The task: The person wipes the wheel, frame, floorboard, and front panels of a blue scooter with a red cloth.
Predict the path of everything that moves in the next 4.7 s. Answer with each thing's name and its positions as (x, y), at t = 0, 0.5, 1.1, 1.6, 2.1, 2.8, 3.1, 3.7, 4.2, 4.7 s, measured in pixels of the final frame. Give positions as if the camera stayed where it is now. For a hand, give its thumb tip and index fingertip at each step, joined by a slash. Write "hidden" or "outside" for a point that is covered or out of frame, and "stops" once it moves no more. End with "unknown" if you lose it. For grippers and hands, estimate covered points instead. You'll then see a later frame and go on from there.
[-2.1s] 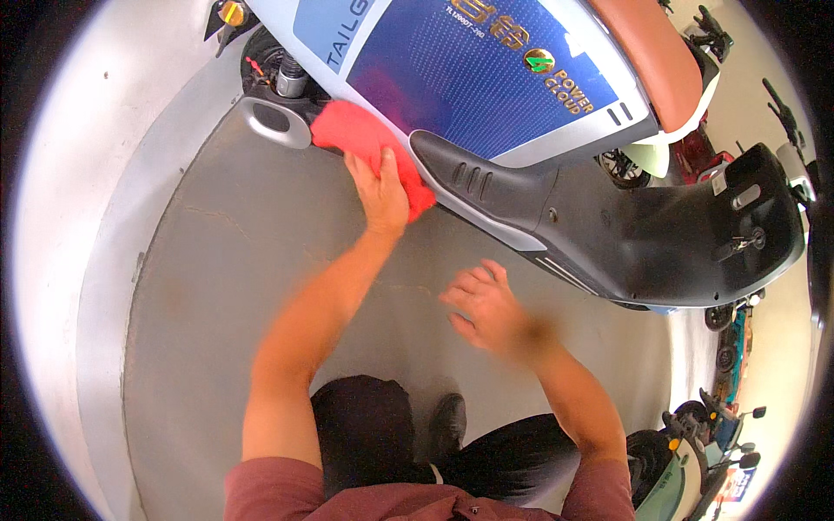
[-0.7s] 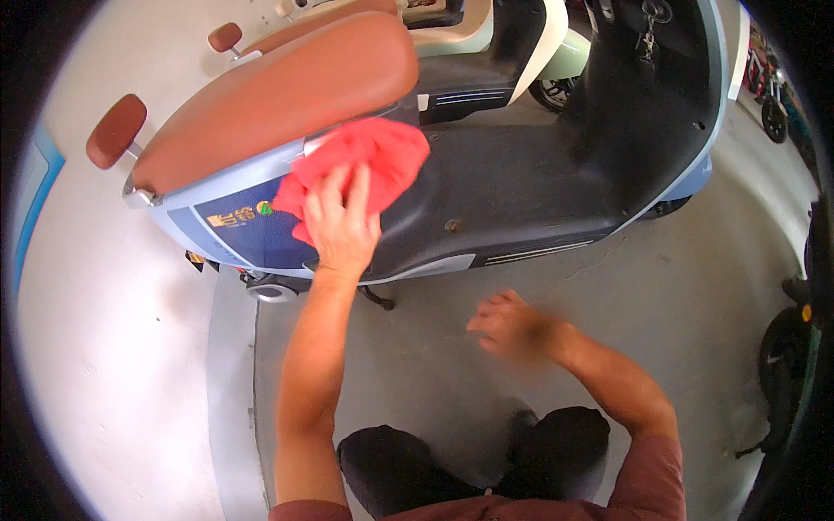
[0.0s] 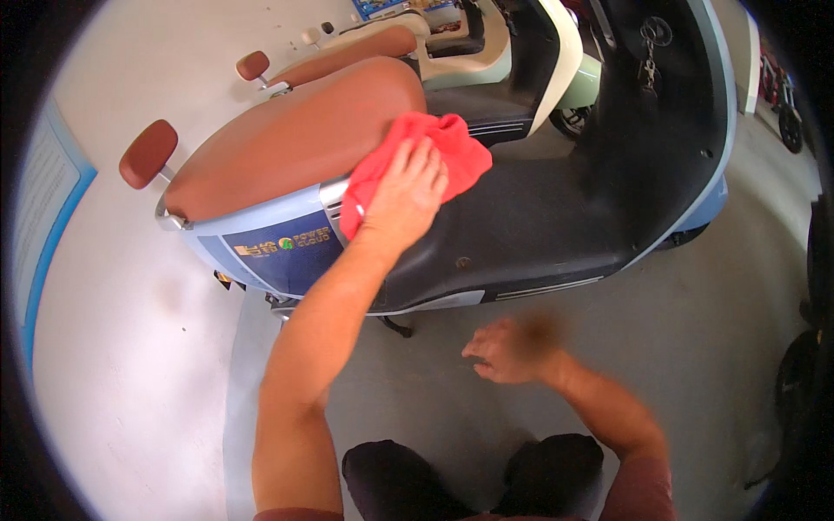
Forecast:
red cloth: (417, 163) (436, 154) (433, 146) (422, 183) (436, 269) (630, 287) (617, 317) (591, 284) (647, 246) (718, 127)
left hand: (429, 192)/(439, 164) (455, 168)/(448, 147) (451, 160)/(444, 146) (430, 210)/(432, 198) (441, 280)/(441, 258) (613, 292)/(621, 276) (613, 316)/(621, 302) (558, 291)/(564, 276) (577, 302)/(585, 288) (669, 174)/(670, 132)
right hand: (481, 367)/(470, 354) (504, 365)/(491, 351) (508, 367)/(497, 352) (492, 342)/(481, 317) (503, 367)/(494, 344) (604, 325)/(612, 316) (599, 335)/(622, 307) (589, 280)/(595, 271) (645, 243)/(650, 236) (706, 133)/(727, 131)

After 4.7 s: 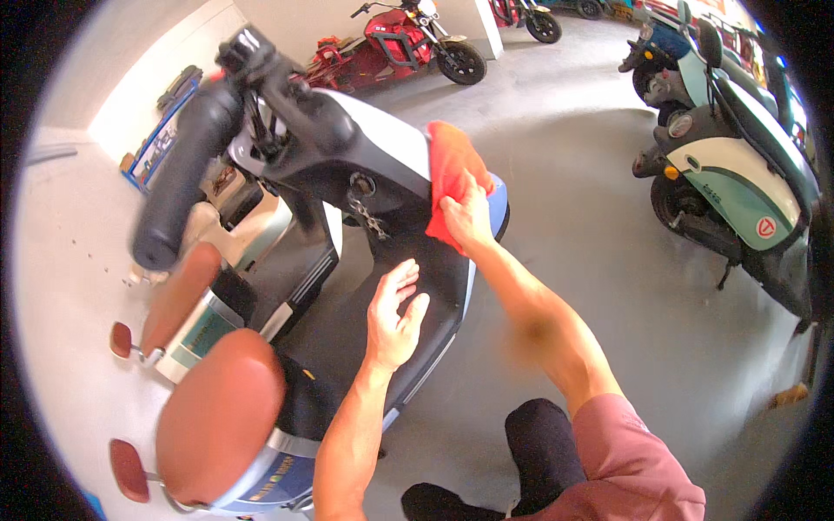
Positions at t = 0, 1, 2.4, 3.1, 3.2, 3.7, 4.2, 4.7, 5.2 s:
red cloth: (455, 180) (355, 117) (327, 121) (298, 144) (300, 155) (293, 145) (252, 127) (231, 110) (192, 126)
left hand: (425, 297)/(411, 263) (391, 277)/(355, 218) (416, 112)/(369, 101) (381, 88)/(346, 85) (376, 86)/(343, 84) (343, 89)/(314, 96) (328, 81)/(303, 89) (304, 98)/(287, 111) (260, 77)/(246, 80)
right hand: (447, 199)/(465, 170) (370, 158)/(339, 134) (365, 126)/(328, 117) (322, 136)/(293, 139) (317, 143)/(294, 151) (293, 141)/(288, 154) (248, 120)/(241, 135) (232, 104)/(225, 114) (198, 121)/(187, 127)

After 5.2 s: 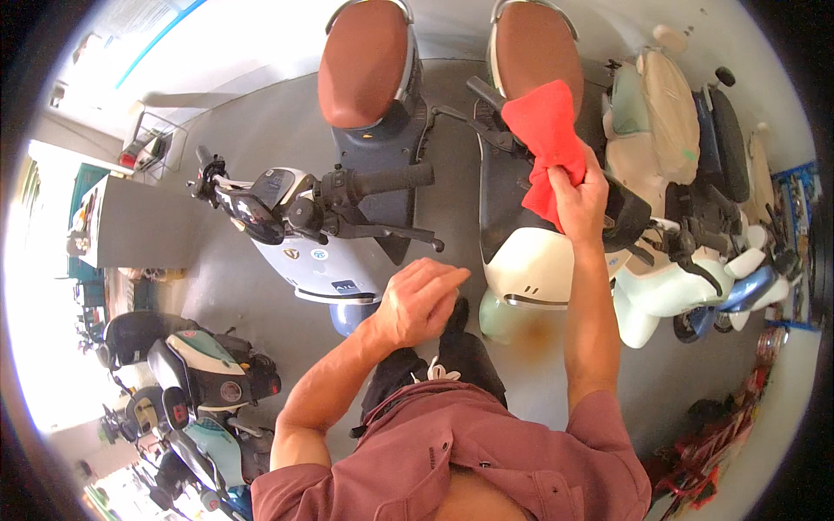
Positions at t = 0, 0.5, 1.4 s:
red cloth: (547, 146) (524, 127) (553, 124)
blue scooter's black handlebar: (263, 208) (269, 207) (247, 215)
left hand: (447, 285)/(460, 264) (439, 189)/(420, 176) (369, 260)/(366, 235)
right hand: (550, 161)/(560, 136) (528, 148)/(537, 119) (563, 126)/(566, 109)

